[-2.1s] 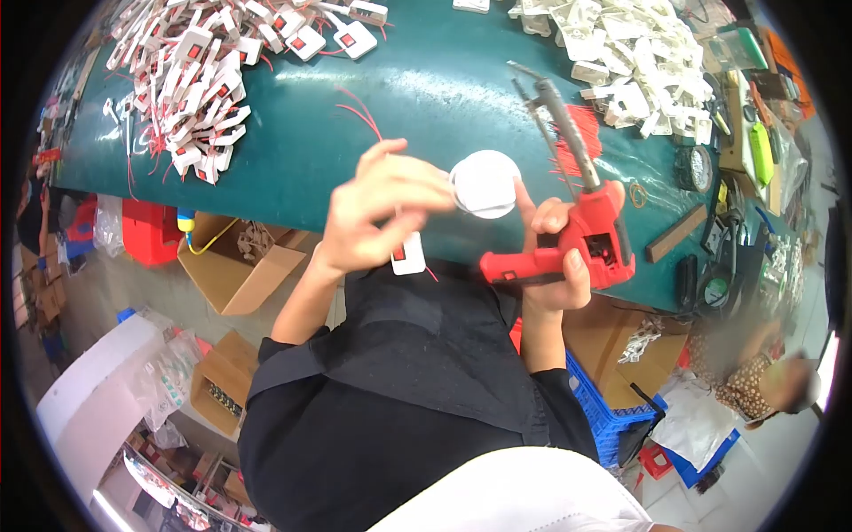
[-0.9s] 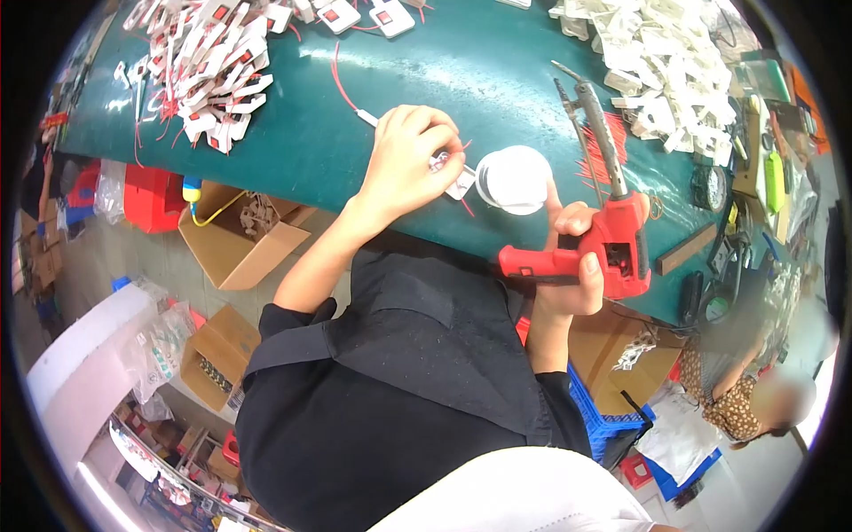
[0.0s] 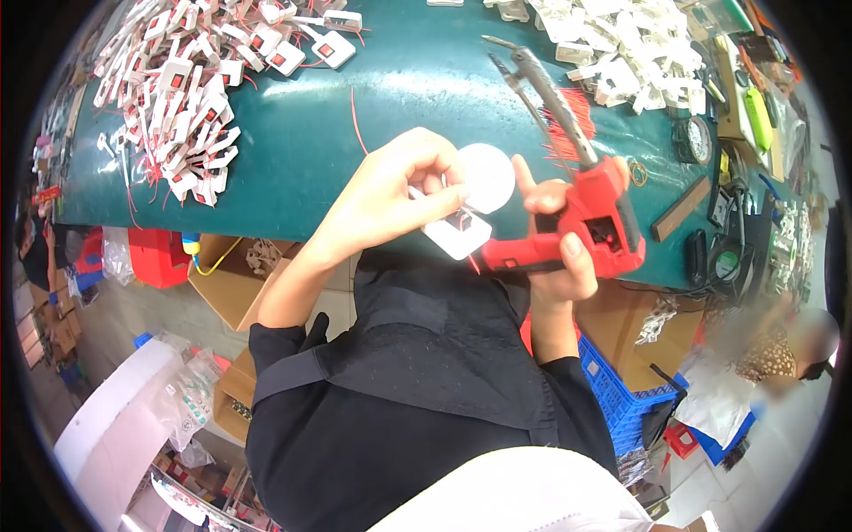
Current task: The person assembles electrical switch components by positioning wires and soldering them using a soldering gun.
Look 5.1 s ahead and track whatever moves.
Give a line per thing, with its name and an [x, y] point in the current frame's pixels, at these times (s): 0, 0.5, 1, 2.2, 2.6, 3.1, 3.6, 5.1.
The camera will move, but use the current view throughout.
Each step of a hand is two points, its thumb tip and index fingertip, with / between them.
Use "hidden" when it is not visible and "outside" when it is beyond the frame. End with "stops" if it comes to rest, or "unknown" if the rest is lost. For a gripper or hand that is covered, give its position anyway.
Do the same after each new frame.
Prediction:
red soldering gun: [590, 217] [586, 288] [572, 286] [584, 217] [579, 238] [579, 238] [623, 286] [605, 285]
white switch housing with stem and red wires: [451, 225] [460, 211] [459, 210] [444, 164] [468, 152] [446, 158] [444, 173] [454, 177]
left hand: [457, 194]/[453, 188] [461, 172]/[453, 167] [456, 172]/[452, 167] [453, 148]/[453, 137] [466, 188]/[479, 166] [457, 194]/[480, 181] [462, 189]/[460, 184] [470, 194]/[462, 188]
right hand: [574, 246]/[610, 154] [563, 320]/[606, 249] [549, 310]/[582, 250] [570, 246]/[597, 155] [559, 269]/[601, 180] [556, 266]/[602, 178] [603, 323]/[646, 238] [587, 322]/[607, 243]

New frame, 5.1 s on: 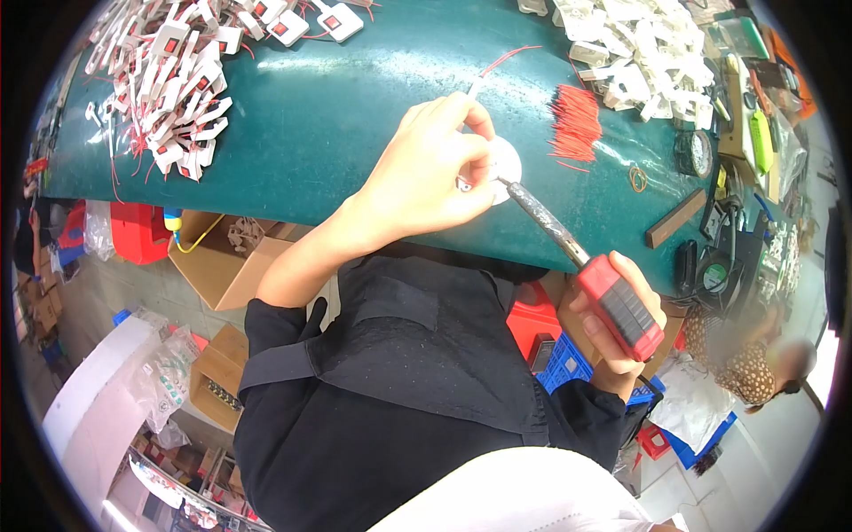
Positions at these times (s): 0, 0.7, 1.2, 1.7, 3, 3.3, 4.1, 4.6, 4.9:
red soldering gun: [606, 290] [625, 235] [631, 239] [629, 239] [622, 240] [621, 239] [622, 236] [632, 238] [629, 238]
white switch housing with stem and red wires: [459, 166] [448, 138] [422, 54] [469, 27] stops
small white plastic lamp piece: [501, 165] [501, 165] [480, 102] [464, 3] stops
small white plastic lamp piece: outside outside outside outside [495, 162] [491, 166] stops
left hand: [475, 185]/[469, 178] [457, 146]/[474, 141] [413, 62]/[418, 41] outside [464, 169]/[491, 167] [464, 179]/[479, 171] [458, 212]/[480, 195] [134, 134]/[115, 115] [137, 99]/[134, 76]
right hand: [585, 326]/[611, 248] [625, 255]/[644, 202] [627, 258]/[647, 207] [628, 259]/[647, 205] [616, 256]/[641, 200] [618, 256]/[640, 200] [613, 256]/[642, 201] [620, 262]/[645, 202] [618, 262]/[642, 199]

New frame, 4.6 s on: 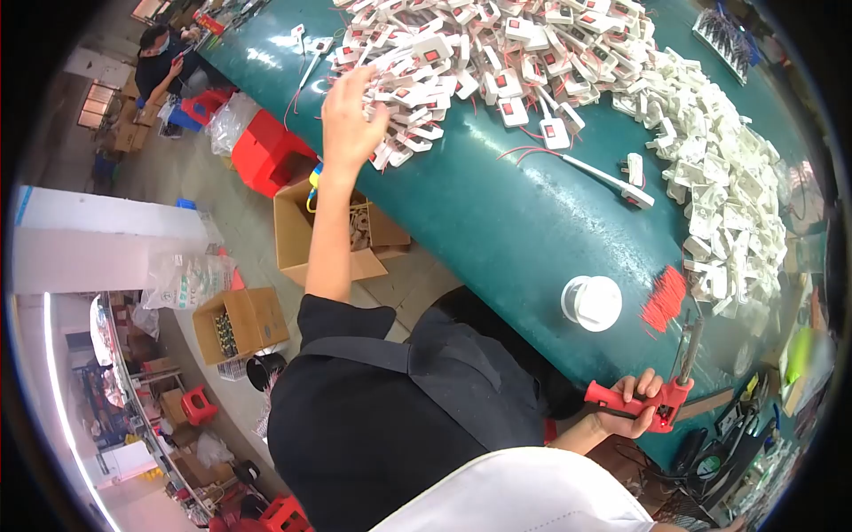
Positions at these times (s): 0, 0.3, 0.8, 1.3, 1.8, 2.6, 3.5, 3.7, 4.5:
red soldering gun: [666, 396] [664, 395] [663, 395] [657, 392] [641, 376] [625, 376] [627, 381] [626, 380] [633, 385]
white switch housing with stem and red wires: hidden hidden hidden [575, 231] [599, 350] [588, 350] [595, 347] [594, 346] [603, 347]
left hand: [374, 97]/[372, 68] [379, 69]/[386, 49] [380, 71]/[384, 56] [534, 218]/[570, 217] [565, 351]/[592, 358] [602, 333]/[608, 318] [576, 355]/[596, 363] [577, 351]/[597, 359] [581, 354]/[597, 332]
right hand: [651, 409]/[686, 374] [649, 408]/[685, 370] [648, 406]/[685, 369] [634, 397]/[690, 372] [600, 374]/[672, 360] [584, 374]/[657, 359] [575, 368]/[657, 370] [576, 366]/[657, 366] [592, 372]/[665, 373]

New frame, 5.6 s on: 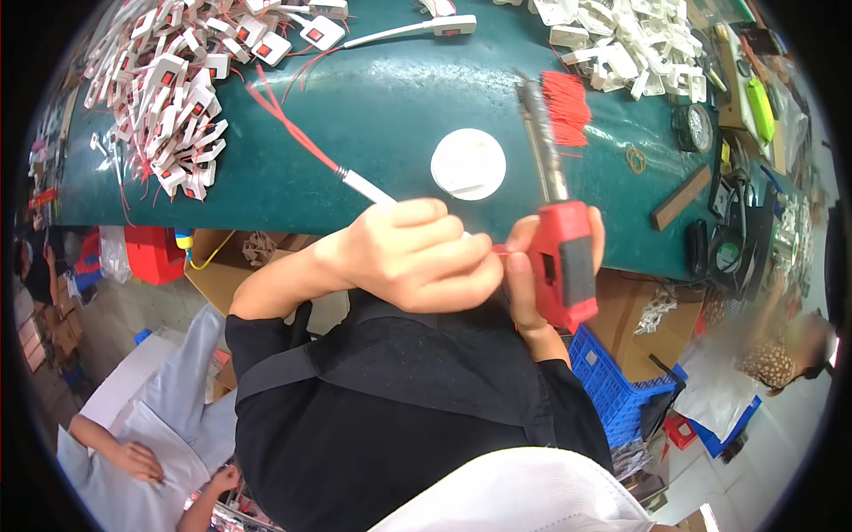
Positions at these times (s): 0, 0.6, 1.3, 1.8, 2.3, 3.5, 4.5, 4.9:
red soldering gun: [562, 249] [594, 262] [578, 273] [573, 271] [588, 272] [692, 186] [586, 182] [579, 209]
white switch housing with stem and red wires: [466, 239] [439, 206] [446, 209] [447, 208] [446, 208] [441, 204] [426, 195] [427, 180]
left hand: [485, 258]/[478, 256] [438, 164]/[430, 157] [442, 166]/[427, 164] [445, 165]/[427, 166] [444, 165]/[430, 164] [448, 167]/[434, 165] [444, 164]/[442, 154] [460, 219]/[463, 206]
right hand: [511, 255]/[596, 207] [557, 278]/[630, 218] [550, 301]/[584, 232] [553, 296]/[581, 228] [563, 301]/[587, 231] [677, 211]/[719, 169] [578, 209]/[585, 121] [561, 244]/[593, 150]

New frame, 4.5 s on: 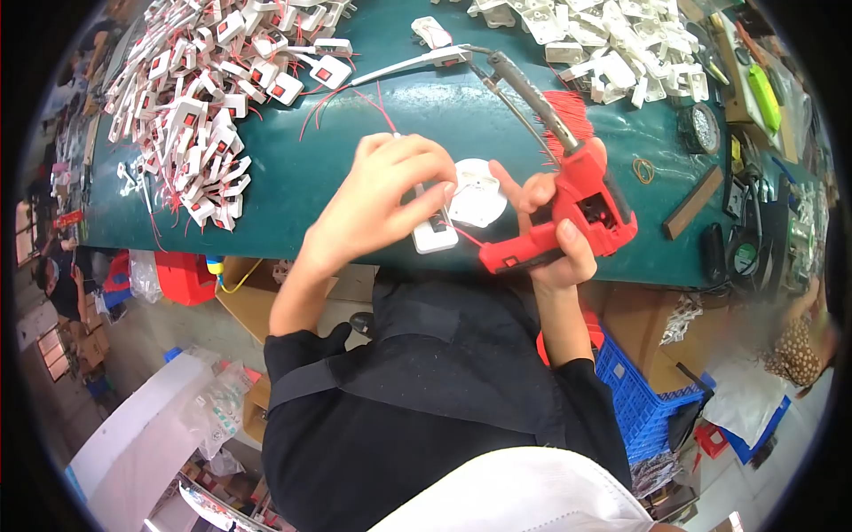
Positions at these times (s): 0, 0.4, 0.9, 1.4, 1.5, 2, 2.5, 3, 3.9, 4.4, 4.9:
red soldering gun: [580, 202] [575, 229] hidden hidden hidden hidden [652, 270] [624, 287] [618, 275] [635, 273] [649, 273]
white switch housing with stem and red wires: [431, 226] [432, 211] [379, 192] [380, 181] [381, 179] [382, 169] [414, 178] [430, 195] stops
left hand: [446, 196]/[444, 187] [466, 245]/[466, 234] [467, 240]/[450, 237] [457, 233]/[448, 227] [457, 234]/[447, 228] [454, 226]/[442, 226] [456, 213]/[445, 218] stops
right hand: [572, 231]/[578, 141] [558, 265]/[588, 169] [536, 224]/[513, 139] [481, 158]/[457, 61] [473, 159]/[452, 64] [543, 232]/[557, 157] [630, 309]/[674, 198] [607, 327]/[630, 238] [601, 308]/[613, 230] [619, 313]/[623, 230] [628, 314]/[645, 221]

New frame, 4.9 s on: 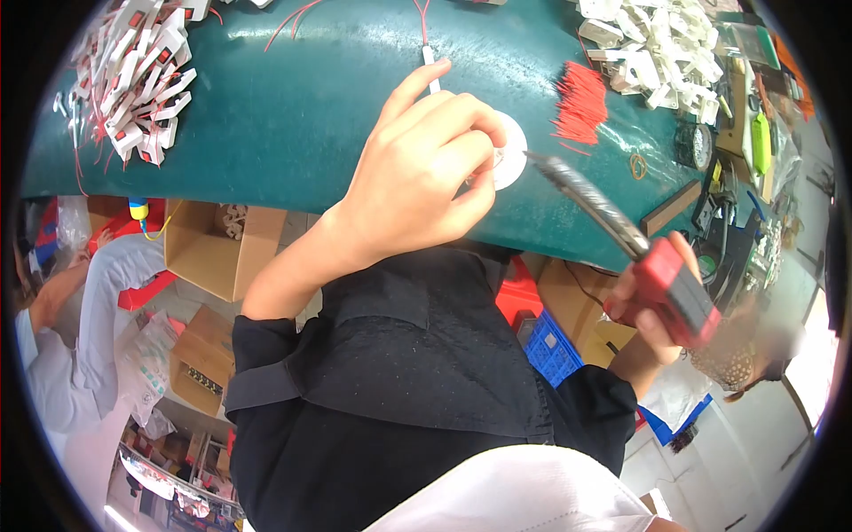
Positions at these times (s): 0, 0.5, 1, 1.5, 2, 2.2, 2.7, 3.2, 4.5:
red soldering gun: [663, 282] [638, 231] [641, 230] [640, 233] [636, 234] [632, 233] [639, 231] [642, 241] [643, 236]
white switch housing with stem and red wires: outside outside outside outside [90, 329] [166, 269] hidden hidden hidden
white switch housing with stem and red wires: [443, 140] [454, 147] [433, 150] outside [65, 293] [169, 240] hidden hidden hidden
small white plastic lamp piece: outside outside outside outside [57, 255] hidden hidden hidden hidden
small white plastic lamp piece: [506, 148] [506, 148] [506, 148] outside [57, 250] hidden hidden hidden hidden
small white plastic lamp piece: hidden hidden hidden hidden hidden hidden hidden outside [482, 144]
left hand: [476, 165]/[472, 174] [479, 166]/[476, 172] [427, 98]/[463, 97] outside [119, 290]/[111, 278] [192, 264]/[191, 261] [223, 230]/[225, 231] outside [448, 176]/[456, 136]
right hand: [642, 319]/[663, 229] [644, 252]/[651, 197] [644, 251]/[653, 196] [645, 255]/[655, 197] [635, 252]/[640, 214] [636, 253]/[633, 224] [636, 251]/[649, 196] [642, 262]/[662, 207] [640, 256]/[658, 199]

